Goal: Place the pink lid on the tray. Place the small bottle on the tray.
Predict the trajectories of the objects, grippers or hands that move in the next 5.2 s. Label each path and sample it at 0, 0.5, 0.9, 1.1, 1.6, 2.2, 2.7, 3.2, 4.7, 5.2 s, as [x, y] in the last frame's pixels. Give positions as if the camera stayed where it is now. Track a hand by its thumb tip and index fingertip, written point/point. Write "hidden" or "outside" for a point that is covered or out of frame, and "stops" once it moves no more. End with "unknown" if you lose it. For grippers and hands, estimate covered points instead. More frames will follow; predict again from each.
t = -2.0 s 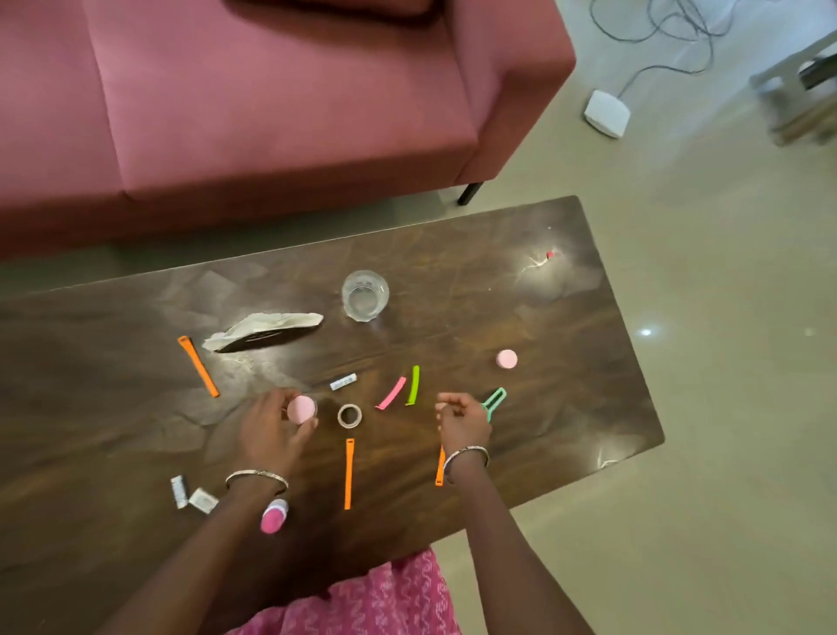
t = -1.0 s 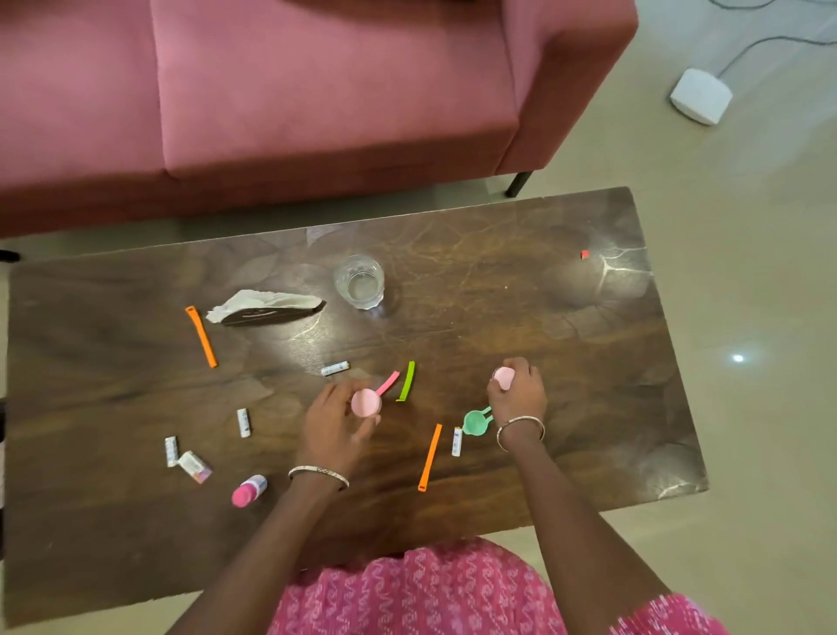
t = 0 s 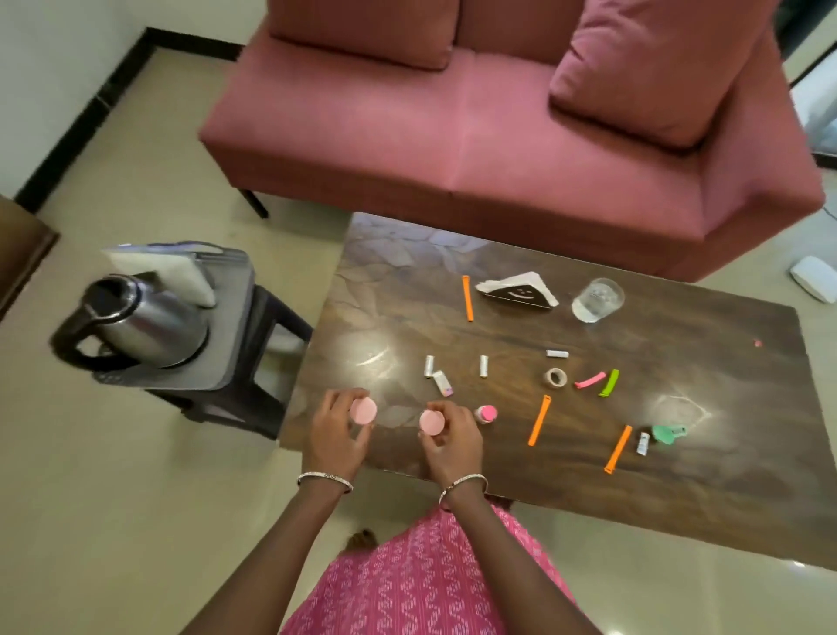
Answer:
small jar with pale pink lid: [364, 411] [220, 390] [198, 294] [197, 254] [218, 270] stops
small jar with pale pink lid: [432, 422] [293, 385] [248, 305] [240, 272] [234, 265] [232, 273] stops
left hand: [368, 427]/[368, 397] [232, 403]/[221, 376] [207, 302]/[193, 285] [205, 260]/[192, 246] [216, 275]/[209, 264] [224, 276]/[214, 265] [212, 273]/[207, 262] [210, 330]/[213, 319] [432, 360]/[419, 363] [427, 359]/[420, 360]
right hand: [424, 436]/[428, 411] [289, 397]/[295, 372] [243, 317]/[250, 298] [237, 280]/[246, 266] [234, 270]/[236, 261] [233, 269]/[236, 271] [243, 277]/[242, 262] [286, 334]/[283, 328] [508, 379]/[507, 374] [477, 365]/[482, 367]

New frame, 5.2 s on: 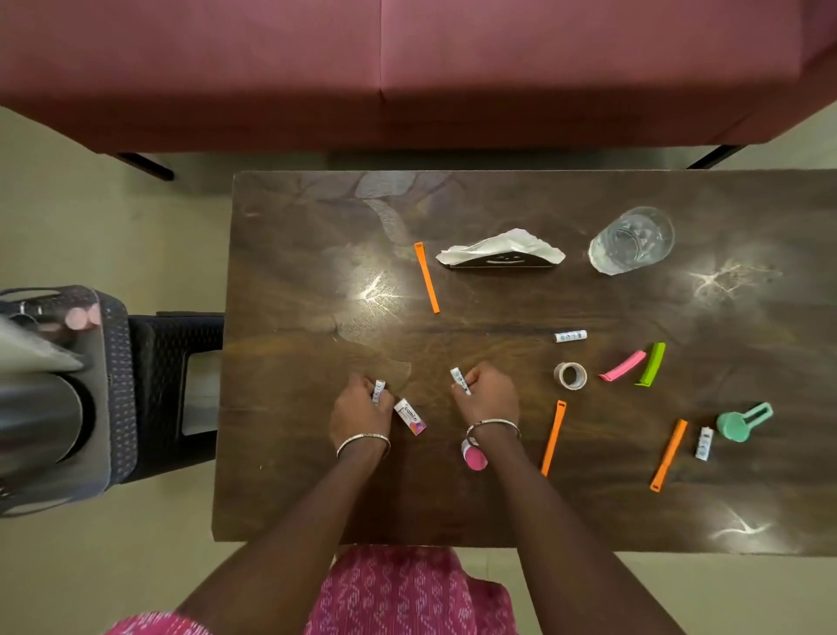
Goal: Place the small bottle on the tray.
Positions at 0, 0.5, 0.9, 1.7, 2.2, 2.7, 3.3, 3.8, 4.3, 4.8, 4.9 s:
white battery with gold end: [378, 390] [324, 403] [179, 429] [60, 362] [78, 337] [71, 336] stops
white battery with gold end: [460, 381] [406, 391] [249, 410] [63, 339] [80, 325] [77, 328] stops
left hand: [383, 391]/[374, 395] [334, 412]/[328, 396] [186, 437]/[182, 423] [49, 362]/[59, 356] [61, 330]/[82, 335] [59, 329]/[81, 333] [60, 339]/[72, 332] [62, 364]/[71, 353] [143, 391]/[148, 384] [368, 409]/[372, 404] [415, 404]/[420, 402]
right hand: [457, 382]/[465, 384] [398, 398]/[406, 391] [245, 423]/[239, 411] [60, 348]/[52, 339] [74, 325]/[73, 326] [73, 325]/[74, 327] [72, 328]/[65, 327] [75, 329]/[67, 324] [201, 379]/[187, 373] [428, 407]/[415, 397] [479, 412]/[467, 402]

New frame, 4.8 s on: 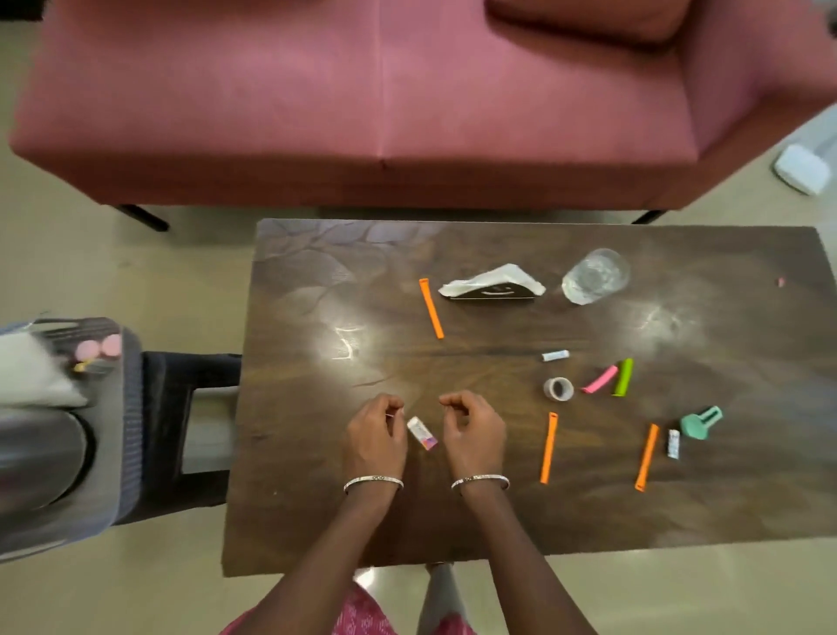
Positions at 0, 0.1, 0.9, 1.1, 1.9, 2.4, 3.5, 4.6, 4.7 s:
white battery with gold end: [556, 355] [556, 355] [561, 355] [559, 355] [533, 382] [400, 413] [72, 400] [105, 387] [100, 385]
white battery with gold end: [674, 444] [674, 444] [674, 444] [677, 444] [642, 424] [463, 422] [116, 376] [113, 365] [116, 365]
left hand: [398, 417]/[402, 411] [439, 411]/[444, 408] [562, 362]/[556, 350] [558, 358]/[557, 353] [541, 388]/[541, 377] [411, 421]/[408, 408] [75, 399]/[63, 394] [99, 376]/[108, 371] [98, 376]/[99, 372]
right hand: [451, 412]/[440, 403] [495, 415]/[485, 406] [699, 450]/[698, 444] [688, 451]/[691, 449] [638, 428]/[647, 428] [457, 430]/[465, 426] [104, 387]/[101, 379] [113, 367]/[112, 360] [119, 367]/[116, 361]

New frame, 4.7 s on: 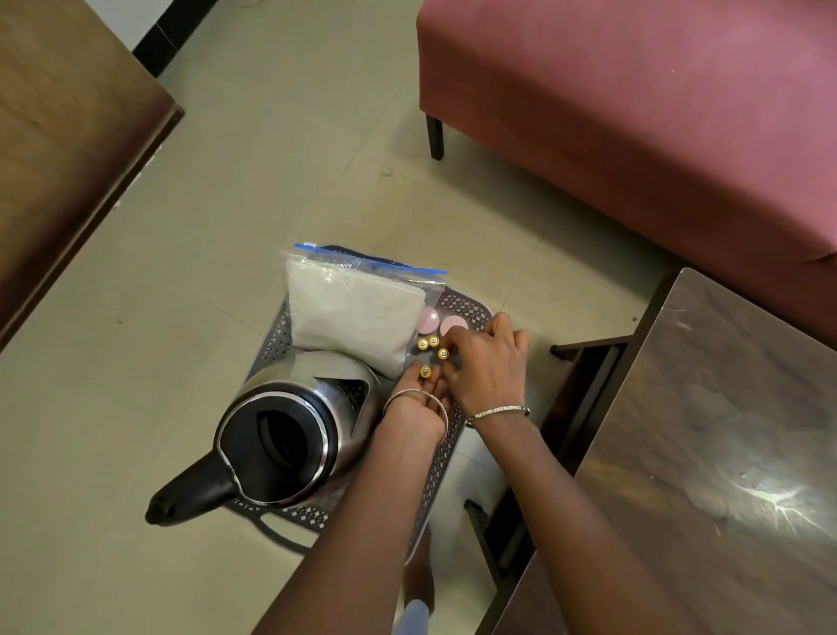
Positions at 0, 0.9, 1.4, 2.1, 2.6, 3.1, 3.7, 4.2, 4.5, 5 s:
white battery with gold end: [425, 372] [425, 363] [426, 363] [417, 357] [416, 353] [425, 355] stops
left hand: [427, 358]/[438, 362] [425, 361]/[442, 361] [432, 376]/[422, 361] [431, 371]/[419, 358] [433, 366]/[419, 357] [432, 373]/[419, 355] [433, 386]/[421, 374] [503, 484]/[502, 473] outside outside
right hand: [456, 364]/[456, 355] [464, 360]/[455, 350] [456, 356]/[453, 353] [453, 356]/[454, 355] [452, 352]/[452, 353] [452, 355]/[453, 354] [468, 389]/[464, 377] [582, 501]/[576, 487] outside outside

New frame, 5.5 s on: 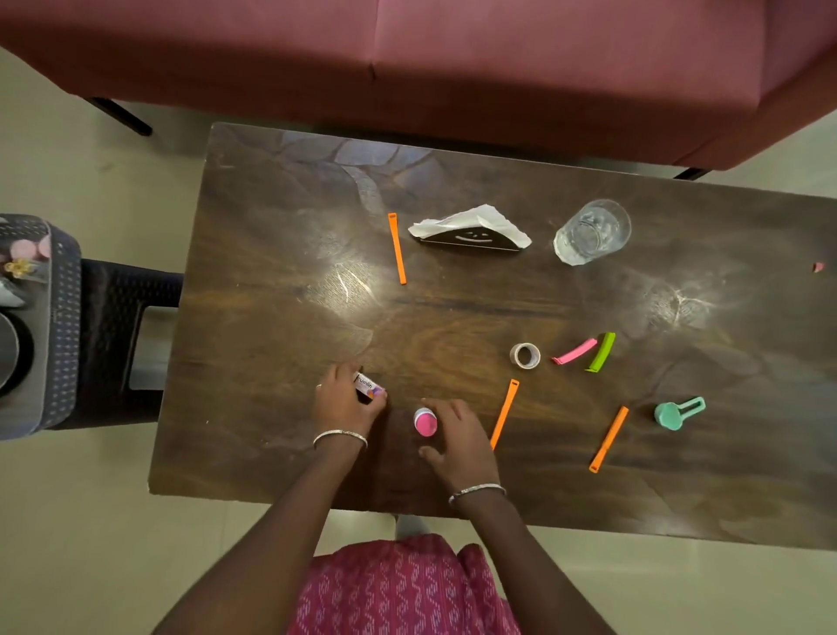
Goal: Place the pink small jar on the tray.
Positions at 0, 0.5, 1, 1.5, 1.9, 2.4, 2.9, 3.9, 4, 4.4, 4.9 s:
white and pink eraser: [369, 386] [306, 390] [52, 359] [45, 337] [40, 322] [34, 306] stops
small white bottle with bright pink cap: [425, 422] [393, 401] [185, 358] [12, 273] [4, 269] [29, 277] stops
left hand: [381, 394]/[361, 369] [319, 406]/[295, 367] [73, 373]/[37, 341] outside [29, 307]/[39, 297] [32, 316]/[35, 289] [39, 318]/[37, 312] [32, 342]/[17, 328] [21, 350]/[7, 331] [113, 343]/[119, 334] [359, 379]/[365, 367]
right hand: [421, 451]/[423, 404] [386, 415]/[392, 392] [163, 370]/[180, 353] outside/[6, 259] outside/[2, 263] [27, 281]/[26, 267] [35, 280]/[35, 268] [9, 291]/[27, 267] [32, 296]/[44, 279] [188, 348]/[183, 350] [412, 390]/[411, 388]

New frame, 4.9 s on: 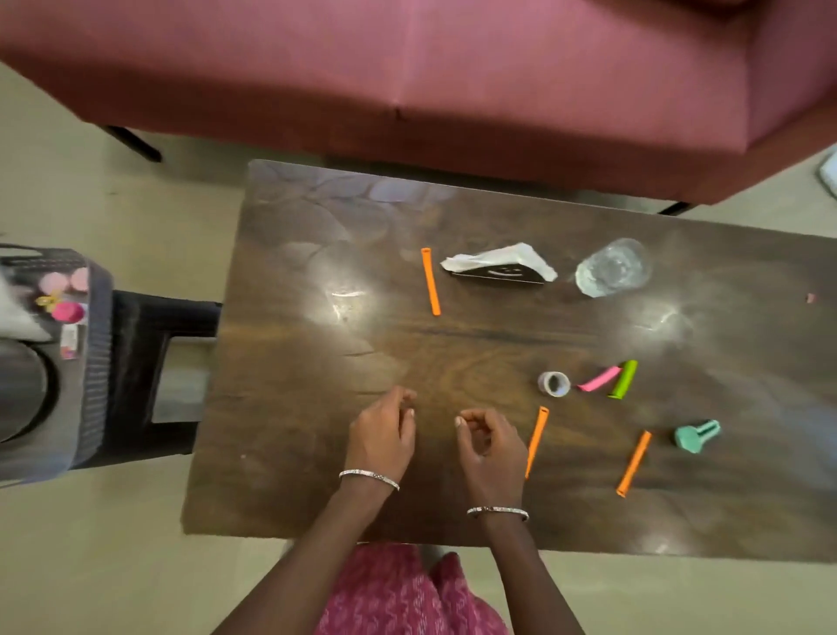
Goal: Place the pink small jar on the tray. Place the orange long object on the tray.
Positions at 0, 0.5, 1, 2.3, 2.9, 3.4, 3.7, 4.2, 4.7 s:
long orange bag clip: [430, 280] [430, 280] [438, 283] [213, 413] [43, 391] [88, 370] [100, 365] [86, 365] [62, 365]
long orange bag clip: [535, 441] [535, 441] [536, 441] [224, 413] [55, 388] [98, 369] [108, 364] [99, 362] [72, 365]
left hand: [408, 412]/[412, 400] [458, 331]/[453, 329] [448, 301]/[445, 307] [214, 438]/[219, 434] [49, 413]/[58, 410] [92, 386]/[95, 391] [100, 383]/[104, 386] [88, 402]/[88, 383] [48, 403]/[65, 384]
right hand: [460, 422]/[460, 420] [536, 431]/[549, 436] [528, 428]/[540, 435] [214, 411]/[224, 400] [24, 385]/[46, 380] [78, 352]/[79, 346] [96, 357]/[99, 352] [125, 371]/[125, 365] [196, 395]/[199, 388]

